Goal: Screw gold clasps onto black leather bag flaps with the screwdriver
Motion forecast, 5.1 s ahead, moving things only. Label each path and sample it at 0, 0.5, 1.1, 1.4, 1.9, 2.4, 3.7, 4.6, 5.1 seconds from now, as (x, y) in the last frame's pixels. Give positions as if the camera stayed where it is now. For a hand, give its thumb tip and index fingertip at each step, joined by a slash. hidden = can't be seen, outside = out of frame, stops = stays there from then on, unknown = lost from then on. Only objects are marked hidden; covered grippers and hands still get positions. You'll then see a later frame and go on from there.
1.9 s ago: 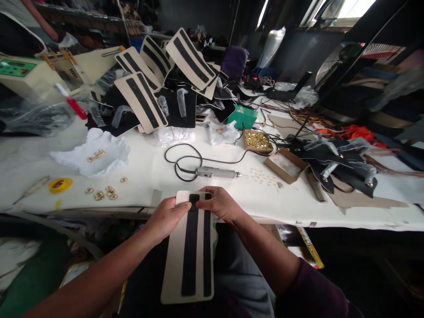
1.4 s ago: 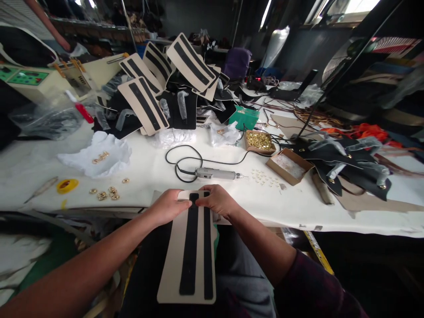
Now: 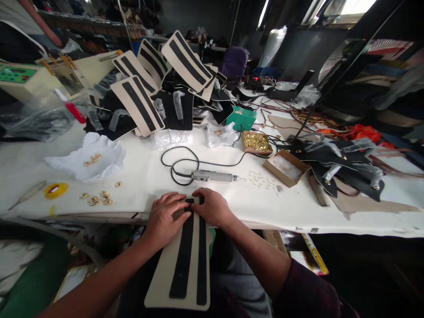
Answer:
right hand: (194, 205)/(193, 195) (225, 199)/(224, 194) (271, 193)/(267, 193) (267, 211)/(264, 210) (262, 223)/(263, 221) (259, 223)/(258, 223) (191, 209)/(187, 211) (190, 209)/(190, 205) (190, 209)/(190, 206)

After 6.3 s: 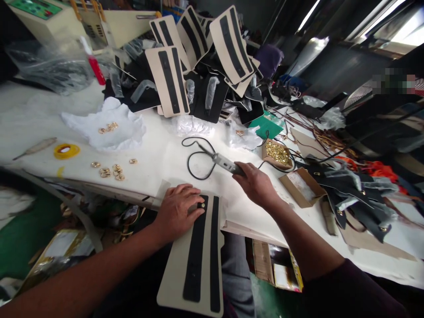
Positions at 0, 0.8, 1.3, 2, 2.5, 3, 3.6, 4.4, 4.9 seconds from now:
black leather bag flap with beige striped back: (194, 253) (194, 255) (194, 254) (194, 254) (194, 254) (202, 251) (222, 249) (178, 290) (133, 245)
gray corded electric screwdriver: (229, 165) (242, 175) (237, 176) (231, 176) (229, 174) (214, 167) (221, 170) stops
left hand: (200, 208)/(203, 202) (200, 207)/(204, 200) (201, 207)/(204, 201) (201, 206)/(204, 200) (201, 206)/(205, 199) (202, 207)/(203, 202) (204, 207)/(197, 203) (188, 256)/(189, 246) (132, 225)/(143, 215)
right hand: (234, 175)/(233, 166) (210, 180)/(213, 192) (205, 181)/(209, 193) (199, 186)/(207, 197) (199, 187)/(205, 197) (214, 173)/(218, 162) (271, 296)/(248, 263) (192, 263)/(163, 270) (133, 164)/(132, 163)

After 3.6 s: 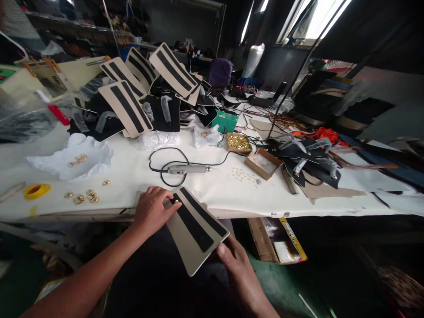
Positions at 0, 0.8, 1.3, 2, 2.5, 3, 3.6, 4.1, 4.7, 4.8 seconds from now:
black leather bag flap with beige striped back: (193, 229) (141, 253) (110, 245) (101, 236) (129, 245) (153, 246) (159, 247) (161, 243) (159, 240) (158, 239)
gold clasp: (106, 183) (106, 183) (106, 183) (101, 184) (123, 222) (157, 226) (165, 226) (168, 227) (165, 226) (164, 226)
left hand: (178, 202)/(171, 201) (150, 231)/(155, 227) (105, 227)/(118, 221) (77, 248)/(98, 230) (114, 247)/(132, 229) (134, 245)/(154, 231) (141, 245)/(160, 231) (147, 242)/(162, 230) (145, 239)/(160, 228) (146, 237)/(160, 228)
right hand: (221, 242)/(211, 230) (146, 228)/(122, 237) (103, 182)/(103, 182) (95, 184)/(100, 185) (111, 226)/(130, 222) (153, 223)/(152, 221) (166, 222)/(163, 225) (168, 225)/(168, 224) (167, 225)/(165, 230) (171, 227)/(162, 230)

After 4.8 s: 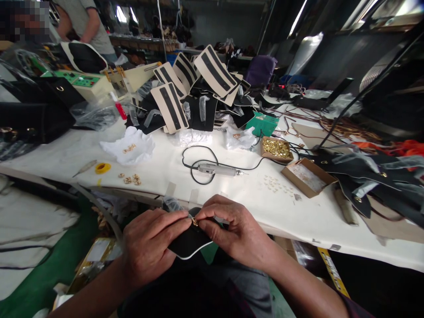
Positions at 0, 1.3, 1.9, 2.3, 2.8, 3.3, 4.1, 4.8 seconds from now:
black leather bag flap with beige striped back: (187, 233) (199, 232) (197, 230) (198, 231) (199, 235) (198, 235) (201, 235) (198, 231)
left hand: (176, 228)/(190, 223) (200, 215)/(199, 199) (203, 212)/(205, 203) (204, 209)/(208, 208) (205, 209)/(208, 205) (210, 209)/(209, 205) stops
right hand: (202, 225)/(193, 226) (211, 214)/(213, 214) (209, 211)/(212, 210) (209, 210)/(213, 211) (212, 204)/(213, 199) (212, 204)/(213, 199) (268, 197)/(265, 198) (272, 206)/(270, 205)

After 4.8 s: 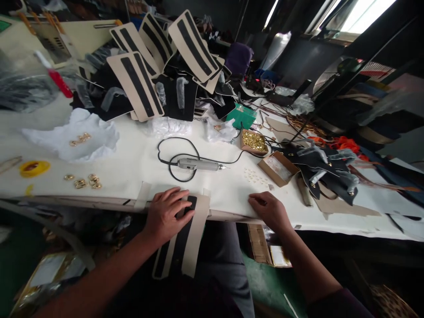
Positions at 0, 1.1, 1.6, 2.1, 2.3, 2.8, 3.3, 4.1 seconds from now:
right hand: (252, 199)/(249, 197) (221, 213)/(215, 212) (195, 207)/(191, 207) (192, 206)/(189, 209) (192, 207)/(189, 208) (192, 206)/(194, 203) (192, 208)/(194, 205) (203, 172)/(203, 159)

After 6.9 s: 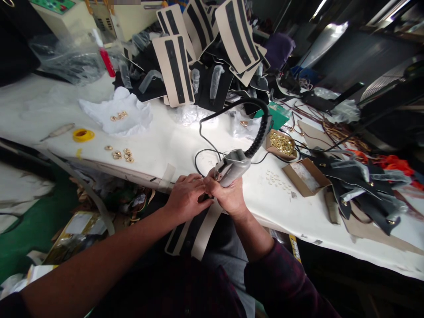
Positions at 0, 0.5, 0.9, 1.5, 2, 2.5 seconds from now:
black leather bag flap with beige striped back: (194, 224) (196, 228) (200, 221) (205, 230) (234, 218) (223, 194)
gray corded electric screwdriver: (231, 168) (236, 160) (250, 144) (274, 170) stops
gold clasp: hidden hidden hidden hidden (241, 214) (229, 211)
left hand: (209, 196)/(210, 192) (208, 193)/(210, 186) (210, 198)/(210, 192) (211, 198)/(212, 178) (177, 204)/(223, 216) (216, 204)/(216, 202)
right hand: (204, 178)/(212, 184) (197, 179)/(208, 181) (232, 154)/(238, 148) (221, 198)/(220, 192) (275, 258)/(261, 250) (235, 226)/(237, 210)

